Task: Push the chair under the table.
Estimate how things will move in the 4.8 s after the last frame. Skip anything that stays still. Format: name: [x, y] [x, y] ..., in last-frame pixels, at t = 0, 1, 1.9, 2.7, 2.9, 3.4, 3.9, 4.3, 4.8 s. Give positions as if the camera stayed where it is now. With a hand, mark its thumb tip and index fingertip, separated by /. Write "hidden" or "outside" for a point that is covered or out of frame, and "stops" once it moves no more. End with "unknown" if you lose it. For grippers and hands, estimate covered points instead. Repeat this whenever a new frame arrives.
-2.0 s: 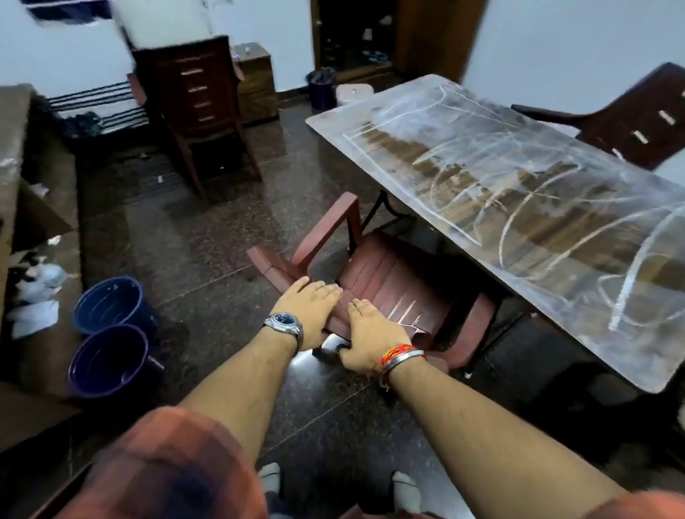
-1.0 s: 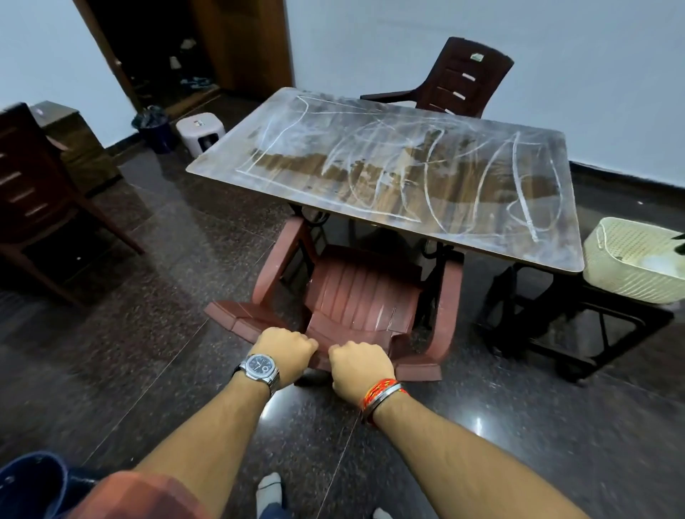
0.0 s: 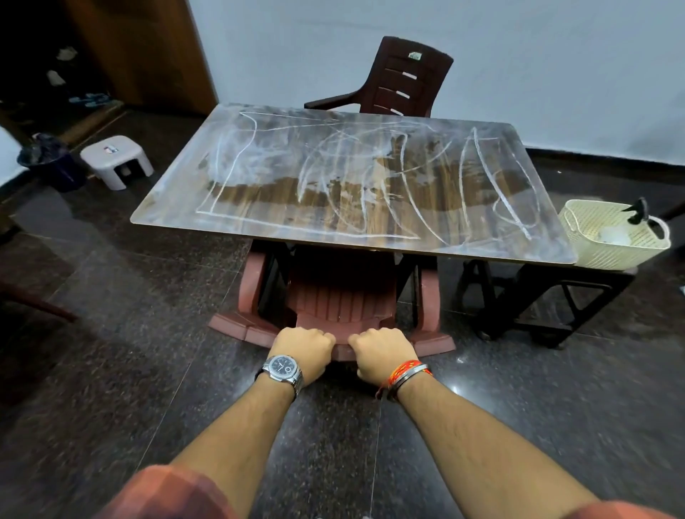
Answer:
maroon plastic armchair: [340, 318] [345, 319] [342, 298] stops
left hand: [320, 348]/[321, 343] [328, 352]/[328, 343] [81, 230]/[70, 202] [80, 96]/[77, 81] [116, 78]/[118, 66] [199, 41]/[205, 26] [280, 27]/[290, 9] [330, 24]/[345, 7] [398, 21]/[411, 14]
right hand: [357, 357]/[356, 343] [361, 359]/[364, 344] [106, 236]/[120, 203] [97, 99]/[114, 81] [130, 83]/[146, 67] [205, 44]/[221, 32] [283, 23]/[298, 14] [329, 17]/[344, 12] [392, 24]/[403, 24]

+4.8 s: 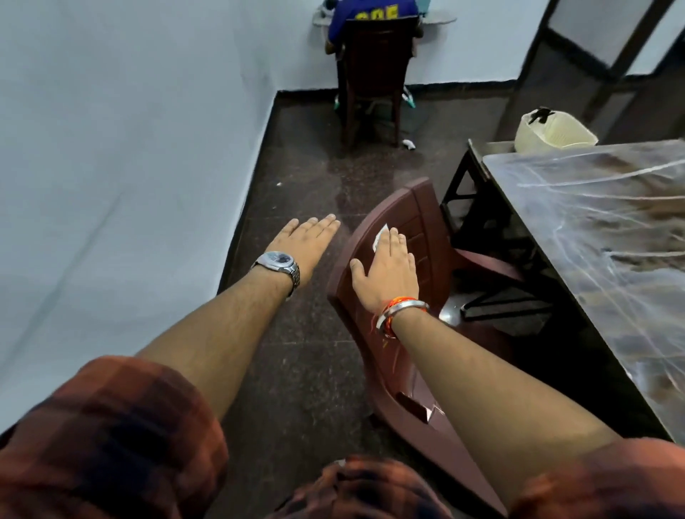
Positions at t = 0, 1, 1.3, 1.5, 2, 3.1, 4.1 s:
maroon plastic armchair: [426, 294] [441, 335] [434, 332] [425, 328] [444, 348] [491, 371] [507, 385]
left hand: [298, 255]/[336, 211] [378, 224]/[411, 227] [375, 227]/[386, 231] [353, 236]/[363, 236] [353, 273]/[364, 275] [416, 291]/[426, 290] [430, 284]/[435, 287]
right hand: [356, 260]/[390, 229] [359, 236]/[389, 252] [358, 247]/[368, 254] [342, 267]/[355, 272] [359, 312]/[368, 318] [434, 338]/[446, 342] [456, 364]/[465, 363]

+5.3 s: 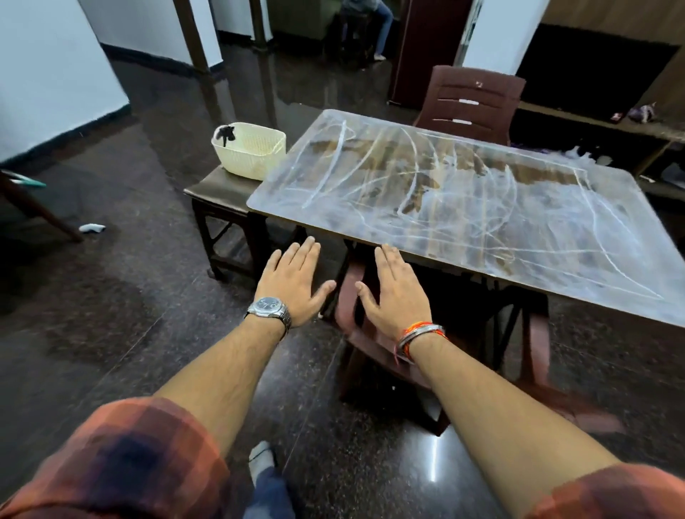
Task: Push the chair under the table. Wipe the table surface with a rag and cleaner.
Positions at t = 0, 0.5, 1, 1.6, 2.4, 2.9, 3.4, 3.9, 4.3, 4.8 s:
white spray bottle with black nozzle: [228, 139] [228, 139] [228, 139] [228, 139] [228, 139] [237, 144] [242, 144] [235, 102] [260, 111] [289, 151]
red and white checkered rag: hidden hidden [264, 158] [264, 158] [264, 155] [266, 162] [268, 169] [274, 124] [306, 129] [349, 163]
left hand: [331, 278]/[315, 240] [242, 197]/[229, 165] [216, 141]/[203, 116] [213, 134]/[211, 114] [212, 132]/[236, 128] [234, 135]/[238, 135] [243, 138]/[241, 139] [249, 83]/[244, 90] [282, 85]/[277, 90] [320, 128]/[312, 126]
right hand: [359, 281]/[379, 247] [259, 194]/[283, 168] [235, 142]/[249, 121] [229, 128]/[246, 117] [246, 144]/[253, 149] unknown

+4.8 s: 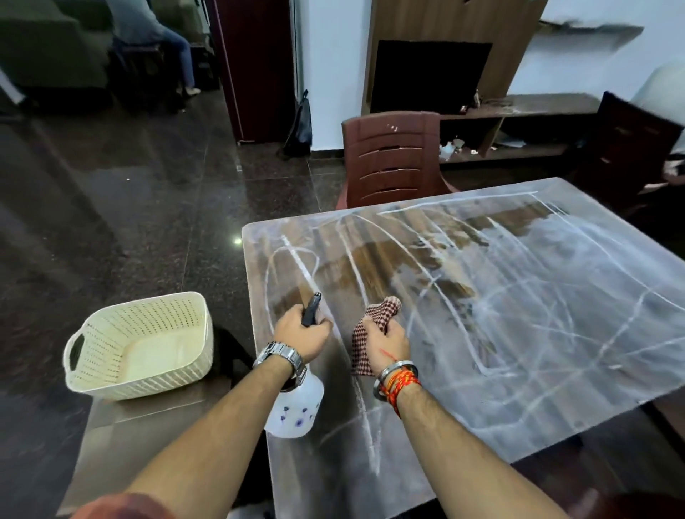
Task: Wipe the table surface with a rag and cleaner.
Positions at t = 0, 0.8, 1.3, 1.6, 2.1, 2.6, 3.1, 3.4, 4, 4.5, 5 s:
white spray bottle with black nozzle: [296, 391] [338, 348] [314, 338] [300, 326] [275, 289] [282, 275] [271, 277] [282, 283] [291, 316] [290, 382] outside
red and white checkered rag: [372, 332] [391, 314] [346, 290] [338, 295] [275, 254] [384, 220] [261, 241] [367, 225] [316, 320] [384, 344] [424, 398]
left hand: [326, 321]/[315, 328] [363, 291]/[359, 296] [317, 275]/[316, 282] [296, 270]/[295, 277] [263, 242]/[263, 250] [273, 233]/[272, 239] [265, 233]/[262, 242] [275, 239]/[275, 245] [291, 259]/[291, 266] [294, 312]/[294, 318] [348, 439]/[349, 456]
right hand: [366, 316]/[369, 317] [391, 295]/[392, 296] [338, 298]/[347, 298] [314, 303]/[311, 285] [255, 268]/[248, 245] [362, 212]/[370, 204] [246, 249]/[236, 240] [348, 220]/[350, 208] [301, 349]/[287, 328] [358, 346]/[361, 324] [405, 416]/[400, 381]

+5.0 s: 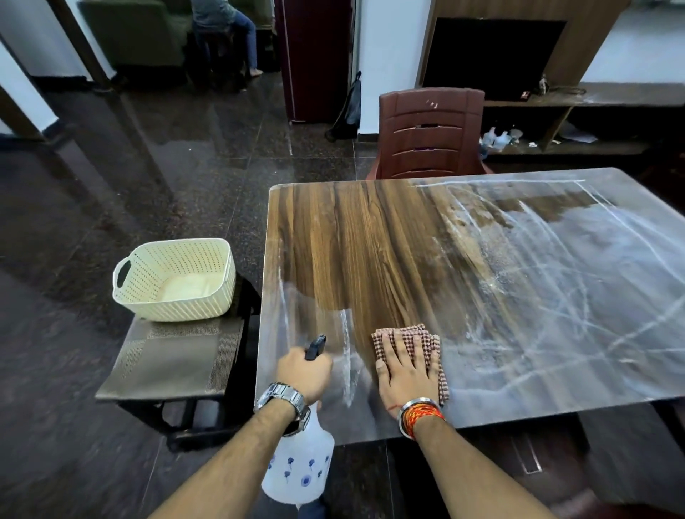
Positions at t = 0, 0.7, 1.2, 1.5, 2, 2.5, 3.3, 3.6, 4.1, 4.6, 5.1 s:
white spray bottle with black nozzle: [300, 444] [256, 474] [228, 370] [231, 373] [261, 444] [263, 443] [319, 341] [347, 347] [395, 351] [430, 343] [412, 307]
red and white checkered rag: [411, 356] [326, 391] [307, 294] [301, 314] [352, 394] [337, 366] [454, 343] [449, 372] [537, 349] [555, 332] [456, 286]
left hand: [321, 363]/[317, 374] [273, 369]/[270, 375] [258, 299]/[251, 302] [259, 298]/[251, 302] [289, 352]/[281, 352] [292, 352]/[284, 353] [353, 286]/[348, 286] [379, 289]/[373, 295] [431, 299]/[423, 305] [462, 290]/[452, 295] [436, 262]/[431, 266]
right hand: [383, 361]/[387, 333] [286, 433]/[284, 405] [283, 304]/[281, 284] [267, 335]/[265, 315] [325, 417]/[321, 383] [309, 391]/[300, 364] [430, 342]/[432, 320] [413, 377]/[422, 346] [509, 343]/[512, 324] [526, 324]/[531, 306] [442, 299]/[430, 285]

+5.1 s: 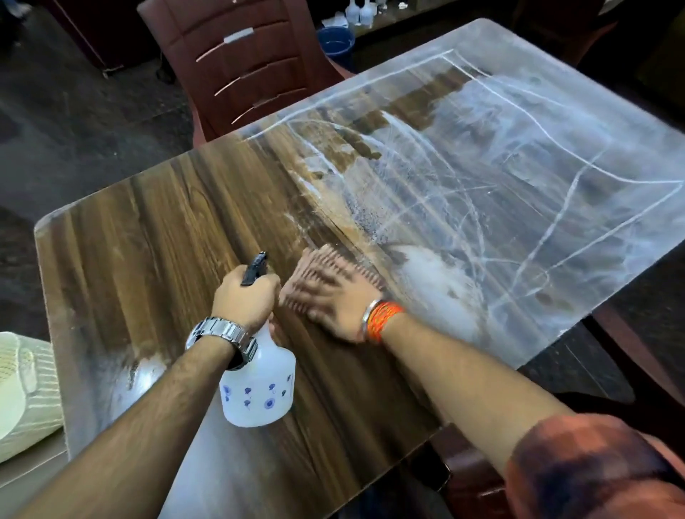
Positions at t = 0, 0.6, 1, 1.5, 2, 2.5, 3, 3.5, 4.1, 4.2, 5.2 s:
white spray bottle with black nozzle: [258, 369] [281, 266] [240, 273] [252, 281] [229, 337] [223, 491] outside outside outside outside outside
red and white checkered rag: [329, 280] [377, 221] [306, 177] [330, 222] [319, 300] [376, 430] [523, 461] outside outside outside outside
left hand: [272, 283]/[271, 288] [292, 197]/[288, 202] [251, 205]/[248, 200] [263, 212]/[264, 202] [243, 257]/[248, 240] [226, 384]/[225, 351] outside outside outside outside outside
right hand: [313, 309]/[298, 290] [343, 222]/[350, 197] [285, 195]/[276, 180] [312, 248]/[300, 230] [289, 334]/[286, 303] [362, 483]/[336, 446] [559, 451]/[523, 428] outside outside outside outside

